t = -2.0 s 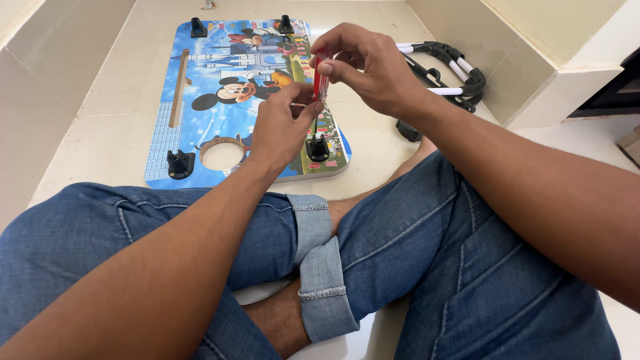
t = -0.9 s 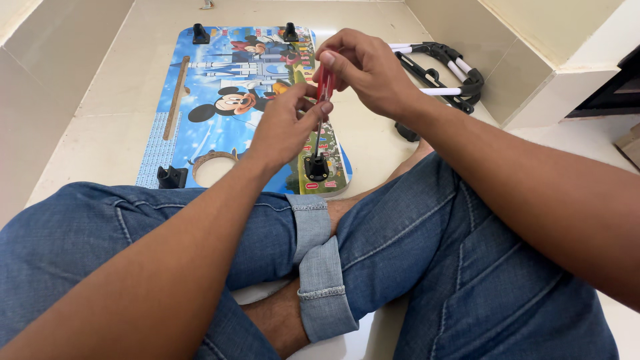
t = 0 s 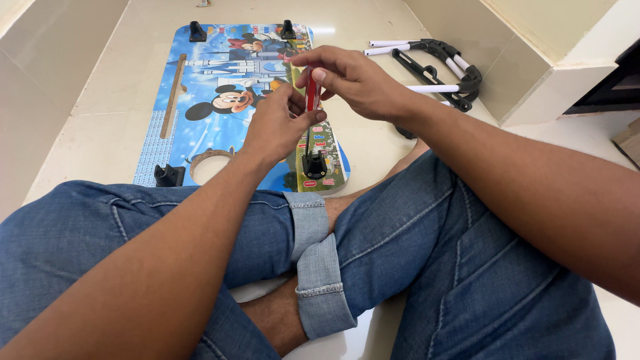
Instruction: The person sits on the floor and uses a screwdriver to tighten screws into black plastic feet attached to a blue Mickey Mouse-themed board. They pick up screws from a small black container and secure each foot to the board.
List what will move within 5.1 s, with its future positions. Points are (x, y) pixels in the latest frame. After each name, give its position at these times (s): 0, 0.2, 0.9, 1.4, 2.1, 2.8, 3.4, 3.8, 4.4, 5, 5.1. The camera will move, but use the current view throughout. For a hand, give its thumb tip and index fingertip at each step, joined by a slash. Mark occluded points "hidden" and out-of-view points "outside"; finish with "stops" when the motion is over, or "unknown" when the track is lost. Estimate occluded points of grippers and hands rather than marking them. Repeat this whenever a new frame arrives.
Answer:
red-handled screwdriver: (311, 112) (310, 114) (310, 111) (331, 77) (316, 105) (317, 141) (340, 133) (353, 118) (361, 110) (364, 111) (370, 105)
blue Mickey Mouse board: (240, 104) (240, 104) (240, 104) (240, 104) (240, 104) (244, 103) (258, 96) (269, 92) stops
left hand: (323, 116)/(303, 110) (319, 116)/(313, 108) (318, 118)/(309, 116) (314, 154)/(296, 148) (252, 113)/(238, 110) (191, 94)/(185, 118) (206, 65)/(217, 93) (195, 53)/(230, 90) (210, 116)/(203, 121) (222, 151)/(191, 149) (222, 151)/(194, 148)
right hand: (315, 73)/(295, 65) (309, 76)/(310, 70) (305, 82)/(315, 72) (346, 22)/(353, 29) (305, 119)/(307, 103) (317, 167)/(315, 142) (342, 149)/(341, 132) (354, 136)/(354, 120) (356, 124)/(361, 123) (358, 126)/(363, 125) (363, 120)/(367, 121)

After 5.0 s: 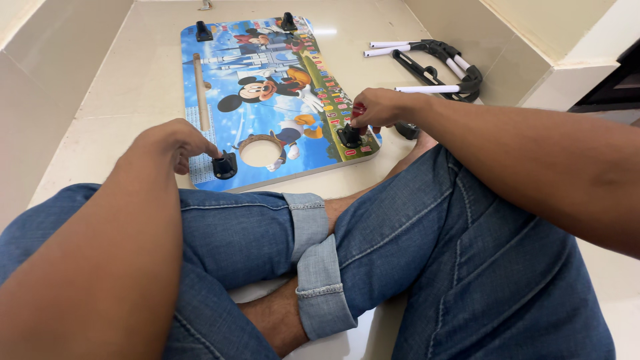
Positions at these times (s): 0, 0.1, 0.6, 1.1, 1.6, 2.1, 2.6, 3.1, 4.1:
red-handled screwdriver: (360, 110) (365, 103) (447, 114) (447, 116) (446, 112) (446, 112) (416, 117) (408, 120) (392, 107)
small round black container: (408, 129) (408, 129) (408, 129) (400, 116) (402, 113) (402, 115) (395, 119) (384, 116) (394, 109)
left hand: (219, 154)/(188, 152) (218, 154)/(191, 152) (216, 143)/(197, 142) (228, 128)/(206, 131) (231, 130)/(213, 133) (232, 129)/(216, 134) (235, 130)/(219, 138) (233, 128)/(217, 134) (230, 129)/(231, 129)
right hand: (355, 125)/(360, 124) (360, 119)/(364, 120) (424, 114)/(436, 114) (421, 118)/(431, 120) (416, 112)/(425, 112) (417, 112)/(423, 110) (390, 133)/(406, 126) (391, 134)/(408, 129) (387, 127)/(394, 115)

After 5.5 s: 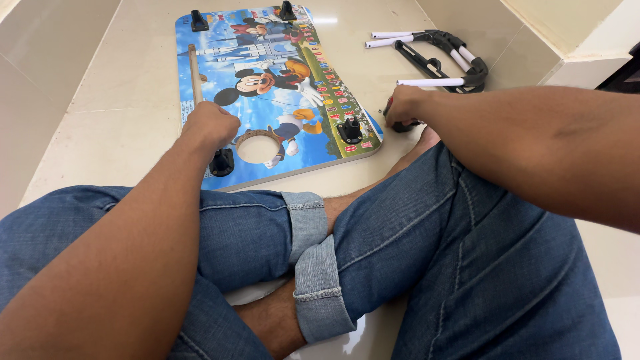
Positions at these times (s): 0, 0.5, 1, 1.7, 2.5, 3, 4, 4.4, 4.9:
red-handled screwdriver: hidden (423, 115) (435, 113) (452, 110) (451, 98) (458, 104) (476, 114) (462, 115) (446, 116)
small round black container: (401, 119) (398, 115) (400, 112) (410, 107) (408, 111) (418, 96) (446, 103) (461, 119) (447, 121)
left hand: (229, 126)/(233, 125) (231, 127)/(232, 126) (231, 127)/(234, 127) (233, 126)/(234, 126) (233, 127)/(231, 136) stops
right hand: (389, 128)/(402, 119) (390, 111)/(396, 113) (409, 102)/(417, 95) (427, 104)/(435, 110) (417, 97)/(425, 92) (437, 86)/(442, 89) (460, 90)/(465, 92) (496, 115)/(500, 112) (426, 108)/(431, 105)

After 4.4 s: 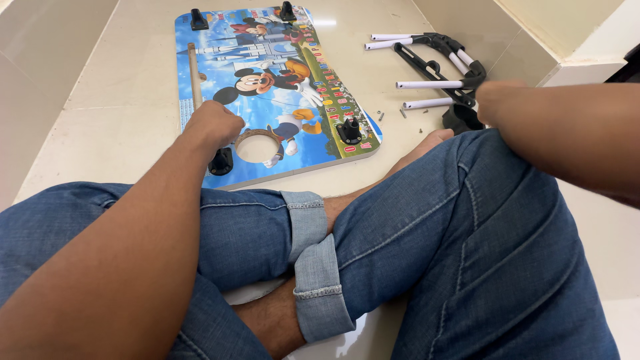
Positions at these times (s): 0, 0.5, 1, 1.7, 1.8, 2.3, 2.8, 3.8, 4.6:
red-handled screwdriver: (462, 116) (445, 117) (423, 103) (388, 81) (383, 78) (329, 148) (337, 119) (336, 74) (327, 79)
blue Mickey Mouse board: (263, 88) (263, 88) (263, 88) (289, 88) (294, 92) (286, 83) stops
small metal screw: hidden hidden hidden hidden hidden (295, 121) (290, 103) hidden (268, 86)
left hand: (234, 127)/(231, 137) (235, 124)/(231, 133) (235, 115)/(217, 109) (228, 138)/(218, 141) (232, 140)/(221, 138) (300, 128)/(289, 119) (288, 104)/(283, 103) (272, 190)/(275, 190) (267, 91)/(265, 86)
right hand: (495, 117)/(499, 113) (426, 109)/(431, 106) (449, 113)/(451, 106) (401, 88)/(404, 90) (371, 84)/(376, 85) (295, 111)/(299, 119) (309, 82)/(310, 93) (308, 51)/(310, 54) (323, 48)/(321, 41)

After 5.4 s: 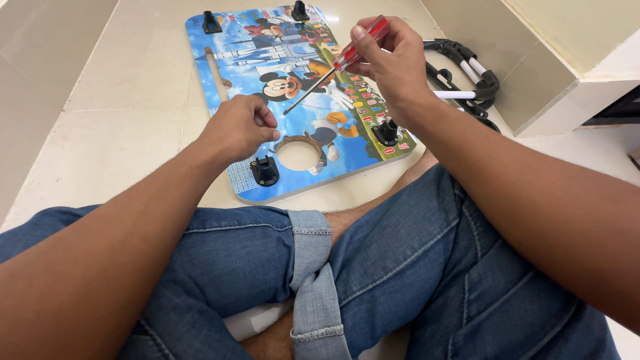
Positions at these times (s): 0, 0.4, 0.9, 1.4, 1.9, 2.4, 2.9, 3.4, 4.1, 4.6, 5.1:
red-handled screwdriver: (337, 66) (325, 79) (324, 81) (317, 86) (296, 93) (287, 103) (286, 107) (285, 108) (278, 112) (286, 111) (285, 108)
small metal screw: (278, 131) (282, 127) (278, 131) (279, 137) (276, 148) (272, 153) (274, 158) (281, 156) (277, 158) stops
left hand: (278, 136)/(268, 129) (282, 132)/(274, 127) (280, 137)/(272, 133) (278, 142)/(273, 137) (276, 155)/(268, 149) (267, 144)/(270, 152) (263, 140)/(275, 148) (274, 128)/(277, 107) (295, 113)/(268, 110) (294, 114)/(288, 86) (292, 99)/(298, 82)
right hand: (357, 30)/(357, 31) (341, 42)/(342, 39) (340, 47)/(341, 32) (336, 60)/(334, 19) (297, 71)/(305, 34) (284, 87)/(283, 51) (281, 93)/(278, 55) (293, 89)/(283, 51) (295, 80)/(279, 49) (299, 76)/(285, 51) (300, 71)/(284, 46)

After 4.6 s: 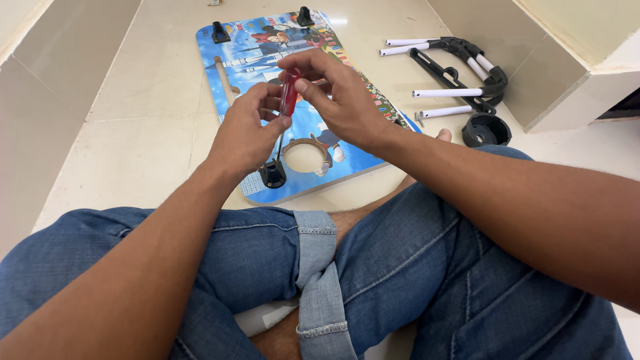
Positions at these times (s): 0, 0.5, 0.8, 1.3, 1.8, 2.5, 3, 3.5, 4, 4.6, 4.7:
red-handled screwdriver: (285, 117) (284, 114) (284, 118) (268, 112) (269, 112) (273, 115) (272, 116) stops
left hand: (293, 120)/(287, 93) (291, 105)/(296, 89) (301, 113)/(283, 97) (266, 88)/(272, 86) (269, 93)/(267, 86) (284, 93)/(259, 83) (281, 88)/(267, 80) (274, 81)/(276, 77) (274, 84)/(272, 72) (277, 82)/(262, 73) (274, 78)/(271, 67)
right hand: (296, 84)/(282, 61) (296, 79)/(280, 56) (292, 87)/(293, 73) (294, 89)/(283, 64) (293, 95)/(278, 61) (288, 104)/(269, 60) (291, 105)/(268, 62) (289, 109)/(265, 65) (286, 110)/(263, 65) stops

